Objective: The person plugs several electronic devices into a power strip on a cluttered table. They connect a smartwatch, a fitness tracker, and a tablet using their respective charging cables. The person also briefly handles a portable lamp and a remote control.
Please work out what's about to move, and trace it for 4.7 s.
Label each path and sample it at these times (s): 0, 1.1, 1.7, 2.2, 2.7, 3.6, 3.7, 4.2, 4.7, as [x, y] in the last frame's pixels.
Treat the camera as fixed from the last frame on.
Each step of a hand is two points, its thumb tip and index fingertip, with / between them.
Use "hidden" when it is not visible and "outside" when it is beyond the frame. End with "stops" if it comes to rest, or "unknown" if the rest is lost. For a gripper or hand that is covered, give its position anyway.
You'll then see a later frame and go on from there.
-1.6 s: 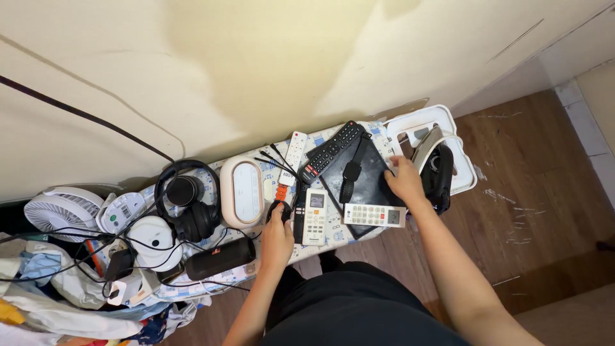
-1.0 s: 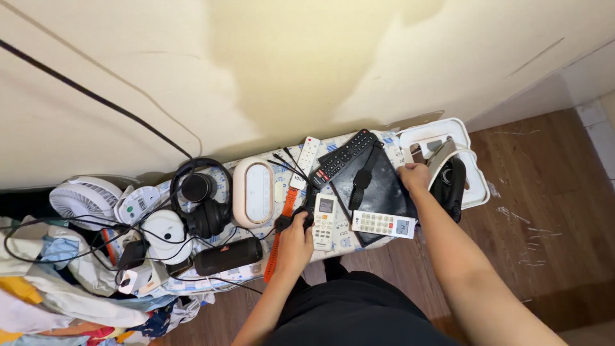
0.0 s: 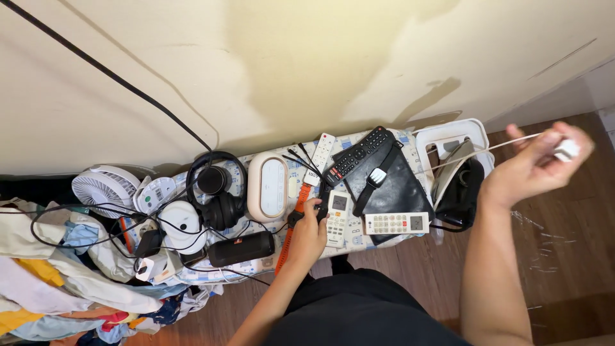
white charging cable: [490, 148] [563, 80] [478, 247] [464, 224] [368, 284] [290, 252] [288, 246] [308, 236] [395, 197]
black fitness tracker band: [320, 209] hidden hidden hidden [312, 185] [243, 240] [225, 229] [286, 247] [283, 206]
left hand: [323, 221]/[318, 203] [363, 190]/[382, 199] [387, 196]/[390, 186] [357, 209]/[363, 182] [309, 221]/[297, 195] [259, 283]/[250, 311] [252, 270]/[238, 286] [304, 269]/[311, 251] [291, 214]/[282, 192]
right hand: [547, 134]/[546, 130] outside [567, 132]/[586, 132] [608, 153]/outside [416, 189]/[407, 192] [321, 241]/[315, 228] [326, 234]/[319, 223] [340, 221]/[343, 224] [389, 212]/[383, 195]

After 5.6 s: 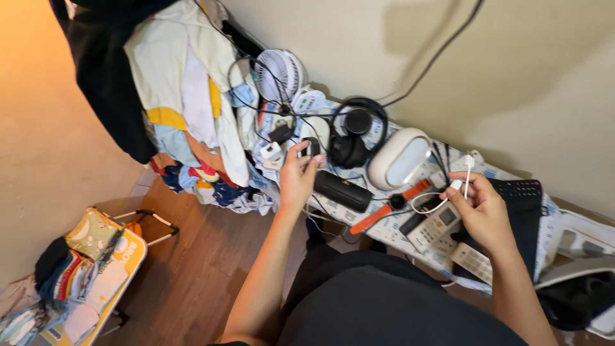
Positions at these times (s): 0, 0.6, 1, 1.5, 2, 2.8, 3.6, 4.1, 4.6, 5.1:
white charging cable: [428, 204] [327, 175] [320, 136] [316, 136] [327, 146] [331, 180] [302, 174] [291, 179] [312, 157] [384, 193]
black fitness tracker band: [310, 147] [256, 143] [263, 144] [260, 146] [259, 146] [261, 146] [260, 147] [263, 146] [254, 128] [373, 131]
left hand: [319, 158]/[306, 145] [273, 156]/[271, 146] [282, 159]/[275, 147] [279, 159]/[276, 150] [283, 158]/[277, 148] [283, 156]/[278, 146] [283, 157]/[278, 148] [280, 158]/[278, 148] [274, 147]/[274, 130] [374, 157]/[391, 143]
right hand: [450, 192]/[450, 178] [332, 158]/[332, 155] [280, 154]/[281, 145] [281, 148]/[280, 147] [304, 122]/[311, 115] [304, 109]/[311, 122] [281, 145]/[291, 148] [277, 148]/[288, 153] [340, 140]/[341, 128] [526, 219]/[537, 217]

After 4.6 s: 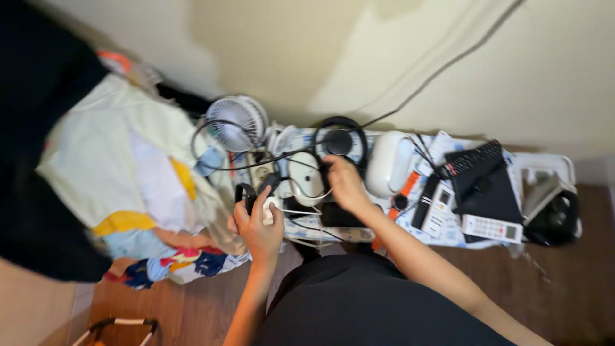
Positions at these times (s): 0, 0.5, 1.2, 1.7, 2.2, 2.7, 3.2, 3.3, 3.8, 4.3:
white charging cable: [309, 197] [382, 202] [346, 208] [364, 229] [413, 211] [459, 232] [426, 248] [427, 248] [378, 219] [375, 212]
black square smartwatch: [482, 185] [482, 185] [482, 185] [482, 185] [478, 188] outside outside outside [563, 195] [509, 181]
black fitness tracker band: [245, 195] [379, 163] [415, 187] hidden hidden hidden hidden hidden hidden hidden
left hand: [274, 206]/[268, 190] [388, 187]/[403, 170] [406, 192]/[417, 176] [450, 200]/[445, 200] [508, 205]/[504, 194] [580, 236]/[601, 224] [570, 244]/[592, 231] [578, 248]/[595, 231] [468, 210]/[465, 201] [439, 188]/[454, 192]
right hand: [333, 172]/[327, 158] [510, 187]/[514, 181] [437, 203]/[438, 200] [464, 187]/[476, 188] [477, 176]/[476, 180] [591, 180]/[559, 163] [601, 197]/[546, 165] [604, 201]/[546, 167] [497, 209]/[586, 115] [493, 203]/[585, 133]

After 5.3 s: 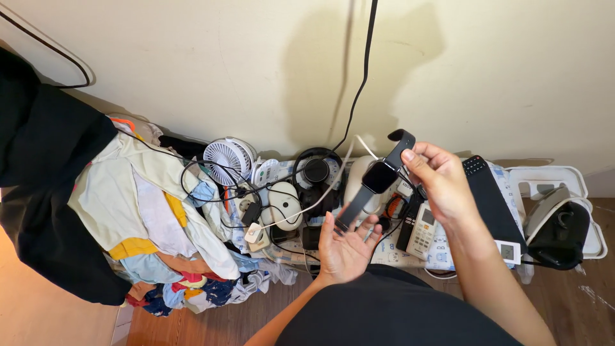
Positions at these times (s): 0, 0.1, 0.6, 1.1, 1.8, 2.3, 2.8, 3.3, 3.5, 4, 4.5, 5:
white charging cable: [332, 187] [332, 178] [335, 196] [333, 195] [334, 195] [339, 167] [310, 170] [305, 161] [308, 160] [310, 166] stops
black square smartwatch: [380, 177] [386, 181] [380, 198] [380, 199] [381, 197] [364, 183] [306, 191] [285, 193] [287, 192] stops
white LG remote control: [506, 252] [506, 252] [506, 252] [506, 252] [506, 252] [506, 252] [506, 252] [506, 252] [506, 252] [506, 252] [506, 252] [483, 244]
left hand: [326, 213]/[351, 204] [332, 215]/[362, 207] [379, 223]/[380, 223] [379, 224]/[380, 224] [378, 222]/[379, 222] [346, 206]/[348, 203] [283, 199]/[282, 194] [267, 196]/[269, 194] [264, 199]/[270, 192] [295, 200]/[299, 192] [389, 244]/[399, 235] [436, 245]/[446, 237]
right hand: [405, 153]/[402, 155] [403, 153]/[398, 152] [389, 166]/[387, 169] [388, 166]/[386, 168] [389, 164]/[387, 166] [390, 160]/[390, 158] [342, 176]/[348, 182] [320, 187]/[322, 195] [322, 186]/[323, 194] [355, 186]/[351, 186] [476, 222]/[484, 217] [471, 266]/[466, 231]

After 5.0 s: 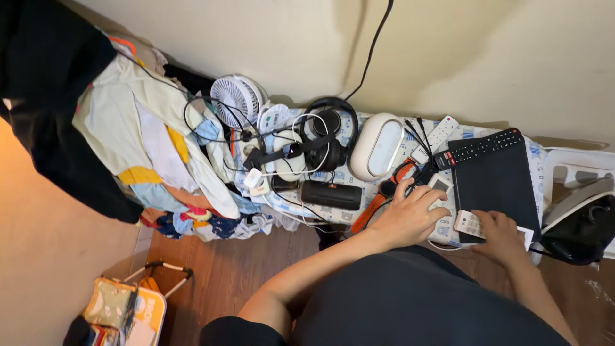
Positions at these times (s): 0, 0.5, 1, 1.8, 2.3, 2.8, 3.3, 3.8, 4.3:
white LG remote control: [488, 229] [502, 200] [513, 202] [532, 217] [505, 202] [497, 174] stops
tablet in black folio case: [494, 187] [494, 187] [494, 187] [484, 193] [463, 188] [464, 190] [510, 214] [542, 180] [373, 154]
black TV remote control: [479, 149] [479, 149] [479, 149] [473, 145] [455, 132] [458, 133] [464, 142] [473, 135] [482, 128]
left hand: [432, 222]/[445, 215] [431, 223]/[441, 215] [426, 226]/[435, 210] [475, 227]/[466, 195] [482, 211]/[452, 170] [486, 213]/[451, 173] [461, 215]/[461, 187] [386, 163]/[401, 148] [338, 169]/[354, 159]
right hand: [471, 249]/[474, 213] [487, 210]/[512, 186] [497, 194]/[527, 185] [517, 195]/[516, 196] [486, 187]/[500, 185] [487, 186]/[485, 176] [534, 226]/[531, 226] [601, 207]/[583, 187] [419, 150]/[412, 138]

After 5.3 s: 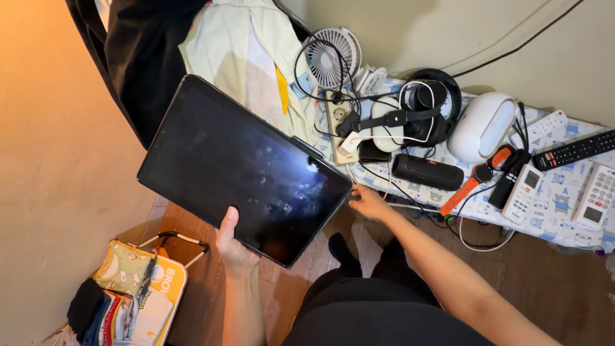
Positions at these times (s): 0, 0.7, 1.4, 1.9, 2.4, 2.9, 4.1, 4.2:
tablet in black folio case: [245, 170] [253, 172] [257, 174] [268, 174] [274, 183] [313, 201] [281, 177] [278, 173]
white power adapter with cable: [377, 192] [375, 198] [400, 204] [403, 152] [405, 158] [409, 160] [342, 112] [341, 113]
left hand: [232, 211]/[233, 186] [240, 209]/[244, 187] [244, 209]/[247, 186] [253, 209]/[253, 184] [261, 215]/[258, 194] [301, 220]/[296, 204] [279, 196]/[273, 186] [276, 192]/[272, 183]
right hand: [348, 201]/[351, 187] [377, 212]/[382, 197] [414, 201]/[410, 215] [440, 156]/[434, 175] [404, 170]/[424, 157] [403, 166]/[421, 154] [335, 122]/[350, 106] [334, 122]/[349, 106]

